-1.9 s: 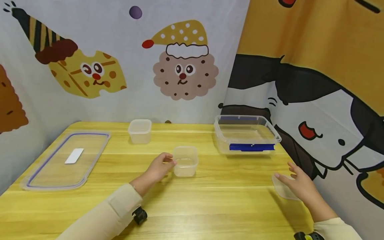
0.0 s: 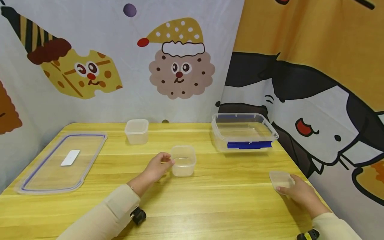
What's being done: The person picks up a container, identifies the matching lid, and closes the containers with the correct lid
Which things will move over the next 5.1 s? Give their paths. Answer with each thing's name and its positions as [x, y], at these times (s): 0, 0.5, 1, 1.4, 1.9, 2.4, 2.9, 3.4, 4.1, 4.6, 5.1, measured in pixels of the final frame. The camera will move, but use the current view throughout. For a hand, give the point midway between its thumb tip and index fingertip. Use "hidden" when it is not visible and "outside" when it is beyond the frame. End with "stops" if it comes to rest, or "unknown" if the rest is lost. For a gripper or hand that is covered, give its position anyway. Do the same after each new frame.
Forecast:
small translucent square lid: [281, 181] [282, 180] [281, 182] [281, 182] [279, 181] [279, 180] [274, 175] [266, 170] [251, 164] [239, 157] [230, 149]
right hand: [287, 183] [288, 182] [290, 179] [291, 179] [289, 180] [288, 177] [282, 173] [273, 168] [257, 159] [246, 151] [236, 143]

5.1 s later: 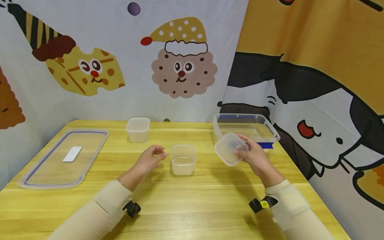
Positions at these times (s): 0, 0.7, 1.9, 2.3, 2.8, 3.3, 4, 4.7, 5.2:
small translucent square lid: [231, 149] [215, 141] [197, 134] [191, 135] [182, 136] [181, 141] [183, 141] [181, 141] [180, 142]
left hand: [165, 151] [166, 146] [167, 131] [172, 131] [175, 130] [175, 133] [174, 136] [170, 135] [168, 136]
right hand: [237, 143] [221, 136] [200, 130] [194, 131] [188, 136] [186, 142] [190, 143] [193, 141] [196, 137]

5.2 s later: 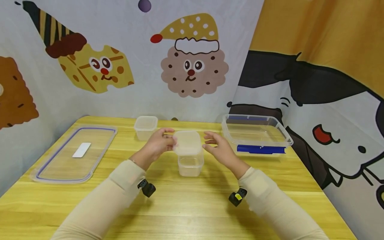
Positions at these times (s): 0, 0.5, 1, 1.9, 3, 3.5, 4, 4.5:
small translucent square lid: [188, 143] [189, 145] [190, 146] [190, 150] stops
left hand: [176, 136] [179, 138] [180, 140] [181, 145] stops
right hand: [204, 139] [202, 138] [199, 140] [199, 145] stops

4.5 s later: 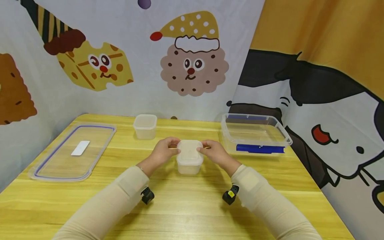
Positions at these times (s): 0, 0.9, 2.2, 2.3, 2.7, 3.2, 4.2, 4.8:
left hand: [181, 146] [181, 147] [180, 148] [180, 149] [181, 152] [181, 154] [180, 145] [181, 144]
right hand: [199, 148] [199, 148] [200, 149] [200, 151] [197, 156] [197, 158] [199, 150] [198, 147]

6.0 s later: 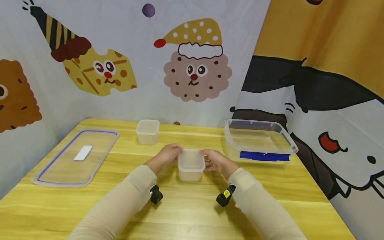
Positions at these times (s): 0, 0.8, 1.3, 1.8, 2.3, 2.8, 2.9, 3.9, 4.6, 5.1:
small translucent square lid: [191, 160] [191, 161] [191, 160] [191, 161] [191, 160] [191, 156] [191, 153] [192, 134] [193, 127] [191, 126]
small translucent square container: [191, 167] [191, 167] [192, 167] [191, 167] [191, 167] [191, 162] [191, 160] [192, 140] [193, 133] [191, 132]
left hand: [183, 151] [182, 150] [178, 161] [181, 167] [182, 168] [181, 163] [181, 160] [184, 139] [184, 132] [182, 131]
right hand: [199, 154] [202, 156] [207, 164] [204, 168] [204, 168] [202, 164] [202, 161] [205, 140] [204, 133] [201, 132]

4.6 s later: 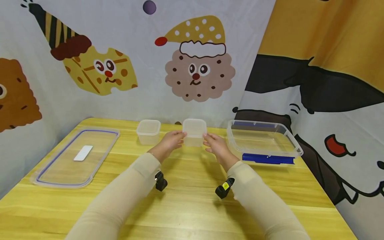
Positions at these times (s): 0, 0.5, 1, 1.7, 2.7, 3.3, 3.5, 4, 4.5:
left hand: [186, 133] [183, 131] [183, 132] [184, 132] [182, 135] [176, 140] [178, 142] [188, 147] [199, 150]
right hand: [206, 134] [203, 132] [201, 133] [203, 134] [203, 136] [208, 140] [210, 140] [219, 141] [238, 139]

